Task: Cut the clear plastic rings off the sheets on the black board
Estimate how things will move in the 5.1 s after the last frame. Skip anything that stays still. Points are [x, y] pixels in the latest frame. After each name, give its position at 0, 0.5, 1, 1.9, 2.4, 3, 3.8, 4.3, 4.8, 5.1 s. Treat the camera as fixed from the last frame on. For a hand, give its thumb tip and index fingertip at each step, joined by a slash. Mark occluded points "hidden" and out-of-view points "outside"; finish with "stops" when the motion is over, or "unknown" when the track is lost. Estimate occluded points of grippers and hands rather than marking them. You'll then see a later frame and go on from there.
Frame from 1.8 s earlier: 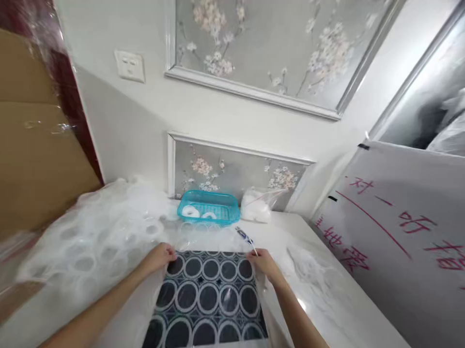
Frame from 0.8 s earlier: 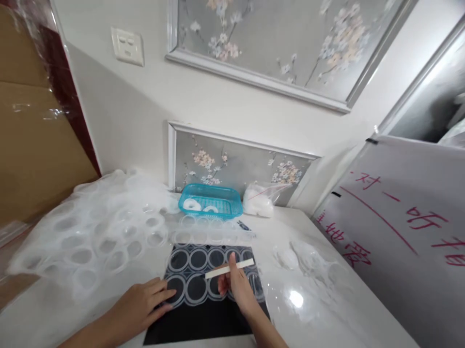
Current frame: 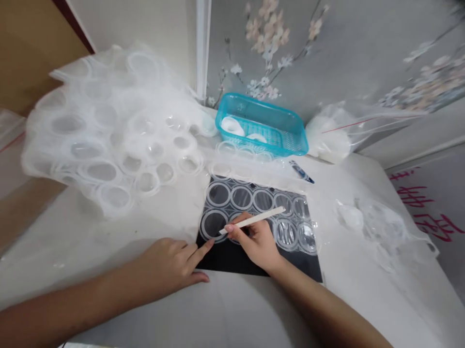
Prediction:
white craft knife: [252, 220] [256, 249] [255, 238] [293, 238] [286, 240] [262, 271] [312, 248] [312, 251] [313, 254] [305, 279]
left hand: [205, 278]/[211, 244] [208, 276]/[212, 245] [210, 270]/[214, 242] [211, 266]/[213, 244] [239, 311]/[246, 259] [250, 322]/[244, 251] [272, 307]/[265, 253] [267, 306]/[265, 254] stops
right hand: [226, 226]/[228, 232] [224, 243]/[217, 246] [224, 240]/[220, 241] [262, 216]/[252, 217] [255, 242]/[248, 241] [256, 233]/[246, 232] [281, 245]/[273, 243] [280, 246]/[272, 243] [280, 246]/[272, 244] [275, 256]/[264, 253]

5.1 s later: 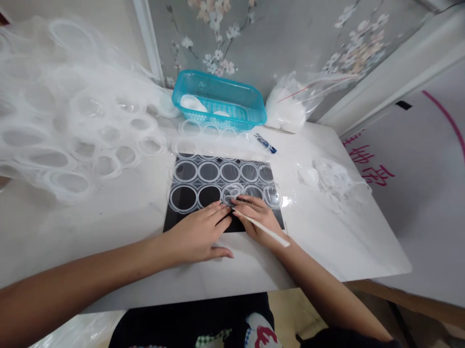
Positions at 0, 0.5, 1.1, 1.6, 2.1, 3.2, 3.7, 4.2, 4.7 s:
white craft knife: [262, 228] [295, 185] [288, 203] [268, 212] [311, 199] [363, 165] [334, 185] [242, 193] [209, 165]
left hand: [233, 257]/[231, 217] [235, 255]/[233, 219] [256, 249]/[252, 213] [258, 257]/[254, 213] [271, 246]/[267, 214] [280, 246]/[271, 212] [203, 233]/[214, 222] [175, 236]/[183, 231] [177, 213]/[180, 191]
right hand: [237, 215]/[228, 216] [267, 179]/[262, 181] [263, 202]/[258, 204] [266, 190]/[261, 191] [283, 198]/[275, 199] [340, 162]/[326, 163] [305, 180]/[300, 182] [215, 202]/[214, 205] [185, 175]/[183, 178]

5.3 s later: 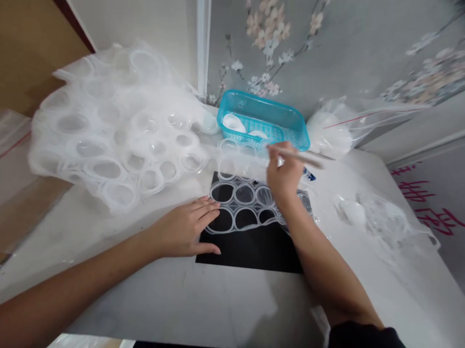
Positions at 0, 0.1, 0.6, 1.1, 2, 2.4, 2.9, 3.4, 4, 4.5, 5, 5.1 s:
white craft knife: [294, 158] [300, 170] [276, 198] [264, 213] [302, 201] [334, 171] [325, 205] [300, 208] [341, 208] [420, 186] [365, 213] [356, 213]
clear plastic sheet of rings: [256, 191] [256, 192] [258, 189] [258, 189] [258, 189] [267, 189] [278, 192] stops
left hand: [220, 253]/[220, 213] [222, 248]/[221, 212] [247, 246]/[243, 213] [243, 247]/[242, 212] [269, 246]/[264, 216] [268, 255]/[264, 216] [289, 245]/[285, 217] [288, 249]/[286, 215] [307, 245]/[302, 217] [300, 264]/[303, 226] [232, 239]/[243, 220] [225, 232]/[237, 216]
right hand: [270, 157]/[260, 156] [270, 161]/[263, 161] [251, 199]/[245, 201] [247, 210]/[238, 209] [279, 201]/[270, 202] [315, 173]/[302, 170] [302, 204]/[292, 207] [305, 196]/[295, 192] [319, 204]/[309, 206] [394, 185]/[382, 176] [338, 209]/[327, 208] [328, 213]/[320, 219]

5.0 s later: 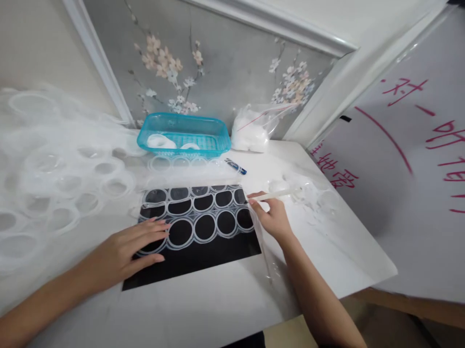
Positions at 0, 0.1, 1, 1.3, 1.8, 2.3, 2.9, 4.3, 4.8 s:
white craft knife: [270, 195] [265, 197] [262, 191] [264, 176] [257, 170] [250, 169] [172, 225] [170, 288] [209, 215]
clear plastic sheet of rings: [195, 201] [195, 201] [191, 216] [192, 216] [192, 212] [192, 199] stops
left hand: [159, 258]/[170, 235] [150, 254]/[162, 233] [137, 220]/[140, 215] [142, 206]/[142, 200] [139, 193]/[138, 195] [145, 208]/[148, 200] [146, 320]/[153, 280] [149, 343]/[158, 273] [149, 328]/[156, 291]
right hand: [252, 198]/[248, 200] [247, 204]/[245, 211] [246, 198]/[247, 199] [242, 181]/[250, 185] [237, 174]/[243, 178] [236, 179]/[238, 181] [148, 245]/[148, 248] [153, 267]/[148, 271] [181, 220]/[179, 223]

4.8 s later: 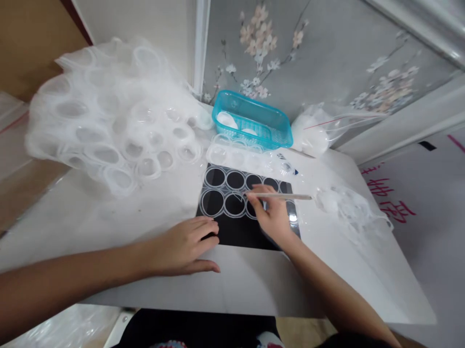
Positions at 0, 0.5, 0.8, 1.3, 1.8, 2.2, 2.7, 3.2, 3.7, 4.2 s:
white craft knife: [280, 196] [271, 206] [270, 208] [254, 248] [301, 166] [326, 197] [439, 166] outside outside outside
clear plastic sheet of rings: [246, 180] [246, 180] [246, 180] [246, 180] [247, 181] [253, 183] [287, 191] stops
thin clear plastic ring: hidden hidden hidden hidden hidden hidden [322, 195] [427, 224] [404, 254] [403, 264]
left hand: [220, 270]/[218, 244] [241, 263]/[235, 230] [245, 261]/[235, 229] [245, 260]/[236, 224] [244, 264]/[234, 228] [240, 253]/[233, 228] [288, 191]/[294, 198] [358, 185]/[417, 172] [351, 201]/[408, 211] [348, 209]/[384, 220]
right hand: [250, 193]/[245, 195] [246, 212]/[241, 213] [246, 211]/[240, 213] [239, 225]/[234, 226] [274, 168]/[266, 168] [304, 183]/[294, 181] [376, 173]/[381, 181] outside outside/[455, 226] outside/[462, 241]

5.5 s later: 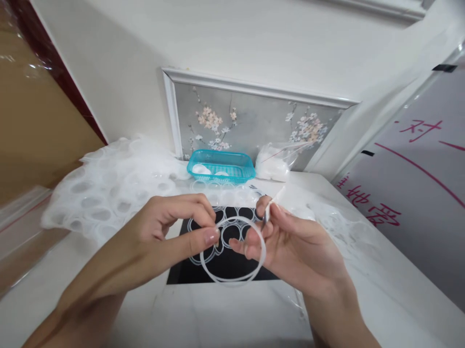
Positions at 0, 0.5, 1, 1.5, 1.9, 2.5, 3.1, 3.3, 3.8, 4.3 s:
white craft knife: [272, 203] [272, 210] [270, 203] [271, 194] [277, 195] [306, 210] [253, 225] [247, 222] [265, 220] [255, 226]
thin clear plastic ring: [232, 249] [238, 242] [234, 227] [227, 225] [235, 224] [208, 225] [215, 227] [211, 236] hidden hidden
left hand: [216, 227]/[213, 250] [221, 227]/[214, 242] [227, 235]/[217, 250] [223, 247]/[226, 262] [227, 241]/[223, 256] [191, 204]/[195, 211] [209, 208]/[214, 211] [221, 221]/[222, 220] [243, 285]/[235, 261] [239, 291]/[229, 258]
right hand: [271, 202]/[268, 215] [274, 205]/[270, 214] [273, 198]/[271, 207] [272, 187]/[271, 198] [279, 189]/[279, 200] [256, 232]/[251, 244] [224, 258]/[216, 260] [237, 241]/[232, 247] [249, 229]/[248, 234] [237, 234]/[236, 238]

